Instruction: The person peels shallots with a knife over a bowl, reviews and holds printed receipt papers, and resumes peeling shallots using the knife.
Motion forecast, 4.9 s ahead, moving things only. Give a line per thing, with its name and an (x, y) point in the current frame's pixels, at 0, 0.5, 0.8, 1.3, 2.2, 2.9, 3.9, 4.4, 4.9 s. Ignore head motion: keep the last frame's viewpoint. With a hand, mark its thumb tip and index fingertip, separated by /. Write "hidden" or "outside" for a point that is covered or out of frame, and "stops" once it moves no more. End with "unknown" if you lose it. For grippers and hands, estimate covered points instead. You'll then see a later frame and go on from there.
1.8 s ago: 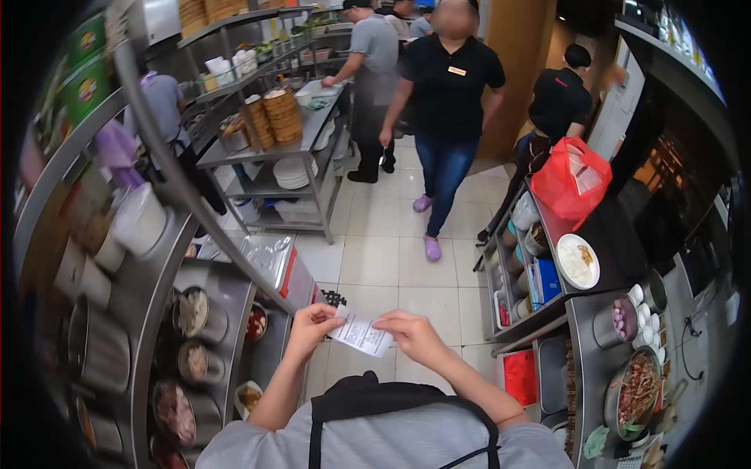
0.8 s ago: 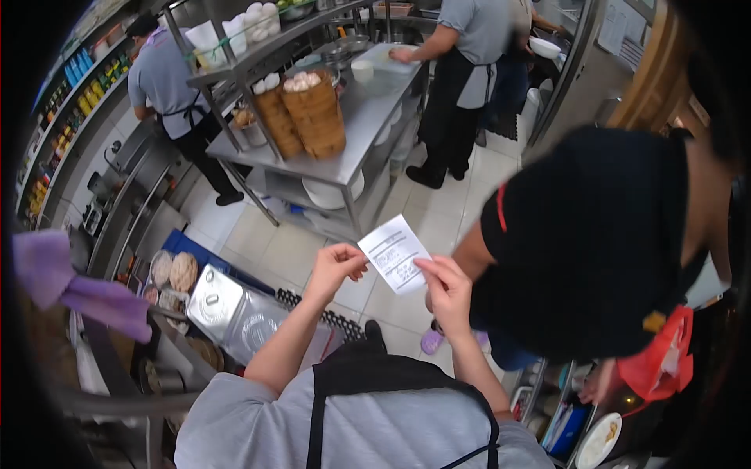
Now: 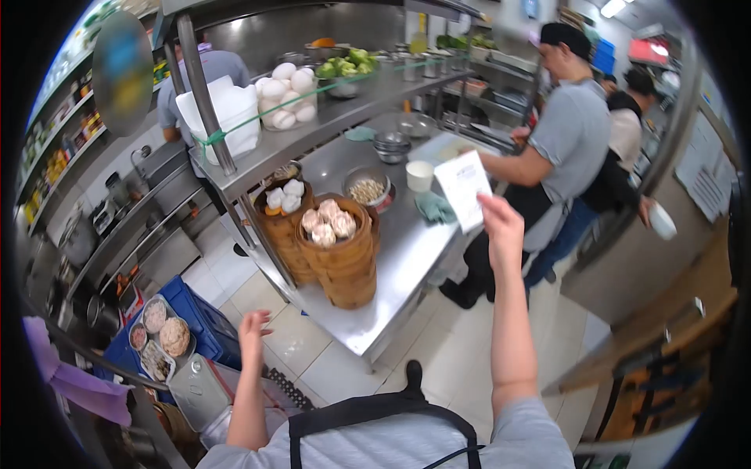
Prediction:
printed paper receipt: (465, 190) (428, 11) hidden hidden hidden hidden hidden hidden hidden
left hand: (257, 313)/(264, 313) (275, 371)/(278, 373) (333, 432)/(329, 434) outside unknown
right hand: (483, 211)/(481, 197) (433, 24)/(431, 14) (440, 10)/(444, 4) (364, 444)/(352, 460) unknown

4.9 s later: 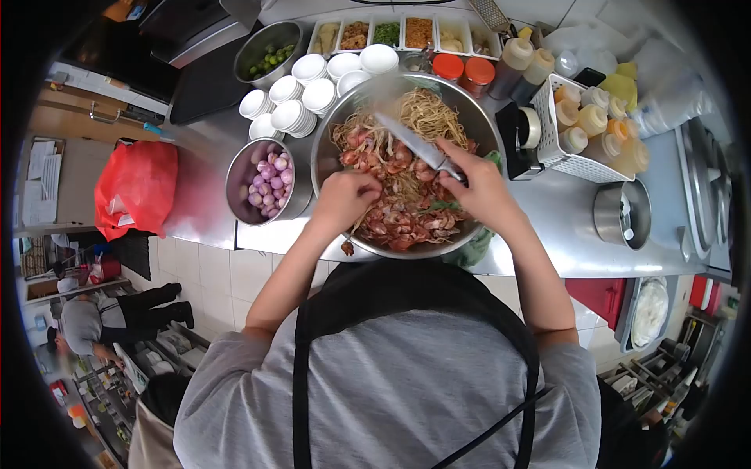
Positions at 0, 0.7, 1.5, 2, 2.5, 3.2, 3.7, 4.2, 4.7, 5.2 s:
small kitchen knife: (422, 150) (458, 147) (464, 166) (421, 170) (444, 110) (437, 111) (442, 113) (438, 107) (437, 113) (454, 192)
green plastic bag of unpeeled shallots: (406, 147) (405, 150) (406, 154) (400, 156) (403, 146) (387, 145) (393, 147) (392, 144) (388, 145) (400, 163)
pile of shallot peels: (405, 224) (405, 224) (405, 224) (405, 224) (405, 224) (417, 198) (422, 194) (423, 197) (424, 199) hidden
left hand: (371, 194)/(375, 190) (397, 168)/(410, 163) (372, 174)/(384, 161) (373, 175)/(373, 171) (382, 116)/(382, 111) (417, 224)/(433, 222) (411, 215)/(437, 199) (413, 211)/(434, 200) (383, 221)/(384, 214) (394, 223)/(405, 220)
right hand: (449, 180)/(443, 142) (466, 181)/(470, 161) (469, 203)/(474, 179) (416, 199)/(418, 190) (437, 135)/(442, 129) (420, 119)/(424, 116) (426, 123)/(432, 121) (421, 118)/(427, 114) (421, 124)/(426, 121) (440, 210)/(442, 195)

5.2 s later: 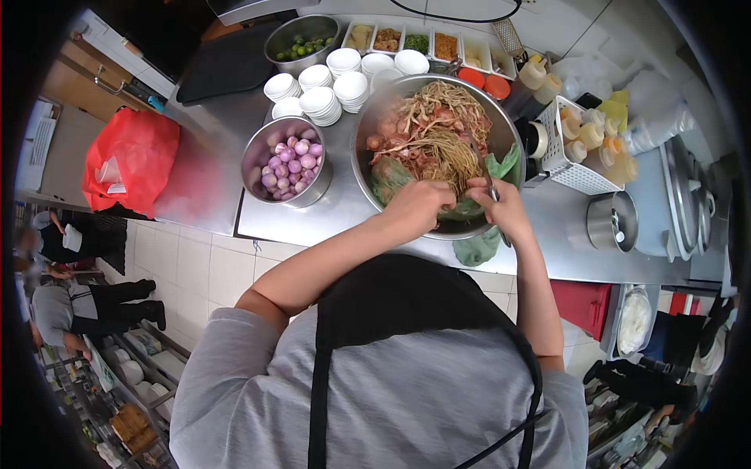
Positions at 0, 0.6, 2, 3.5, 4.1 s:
small kitchen knife: (488, 179) (448, 151) (441, 152) (441, 134) (448, 126)
shallot: hidden hidden (433, 158) (432, 137) (443, 142)
left hand: (433, 203)/(444, 200) (385, 152)/(384, 131) (440, 171)/(437, 149) (432, 140)/(435, 118) (452, 157)/(448, 128)
right hand: (474, 195)/(473, 184) (458, 166)/(463, 144) (456, 185)/(457, 158) (458, 173)/(455, 138) (458, 167)/(460, 148)

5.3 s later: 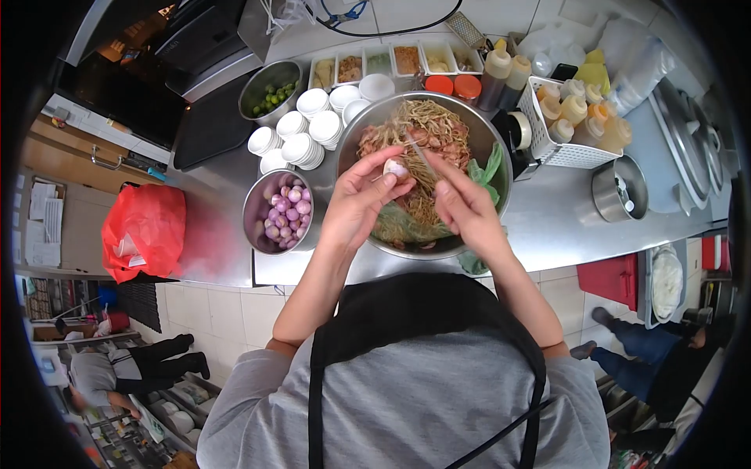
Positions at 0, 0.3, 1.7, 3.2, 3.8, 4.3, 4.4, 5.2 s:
small kitchen knife: (427, 163) (400, 170) (394, 179) (408, 167) (416, 178) (415, 155) (405, 171) (403, 171)
right hand: (439, 187)/(433, 156) (425, 206)/(411, 167) (431, 210)/(413, 168) (433, 199)/(417, 171) (433, 202)/(419, 170) (443, 195)/(428, 163) (433, 197)/(420, 164) (429, 207)/(415, 171)

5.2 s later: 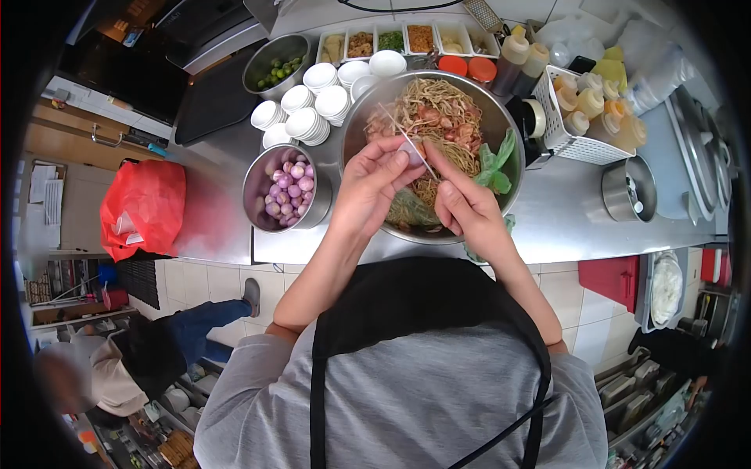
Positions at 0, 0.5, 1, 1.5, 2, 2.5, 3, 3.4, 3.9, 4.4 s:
small kitchen knife: (415, 150) (424, 143) (430, 137) (430, 137) (450, 123) (412, 156) (426, 160) (433, 149) (447, 127) (429, 161)
right hand: (441, 190)/(428, 151) (448, 185)/(433, 152) (451, 179)/(439, 146) (452, 175)/(437, 152) (467, 163)/(454, 137) (437, 180)/(434, 140) (439, 181)/(425, 147) (455, 174)/(445, 140) (464, 169)/(452, 140) (448, 183)/(434, 150)

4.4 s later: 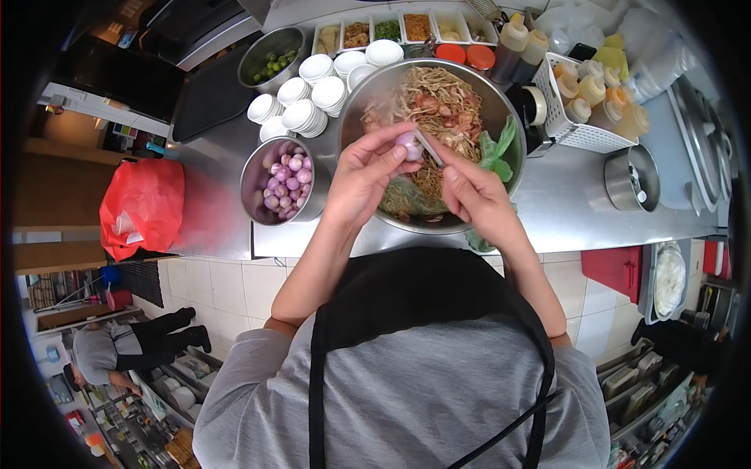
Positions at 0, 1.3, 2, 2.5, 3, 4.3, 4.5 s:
small kitchen knife: (427, 148) (429, 147) (466, 119) (493, 122) (495, 122) (403, 109) (411, 104)
left hand: (401, 148)/(411, 125) (412, 161)/(412, 128) (333, 141)/(331, 124) (401, 140)/(408, 122) (436, 135)/(447, 108) (402, 116)/(400, 105) (413, 125)/(408, 111)
right hand: (447, 171)/(431, 137) (448, 175)/(429, 140) (485, 154)/(474, 131) (505, 158)/(496, 137) (504, 159)/(501, 135) (423, 136)/(421, 105) (427, 127)/(426, 117)

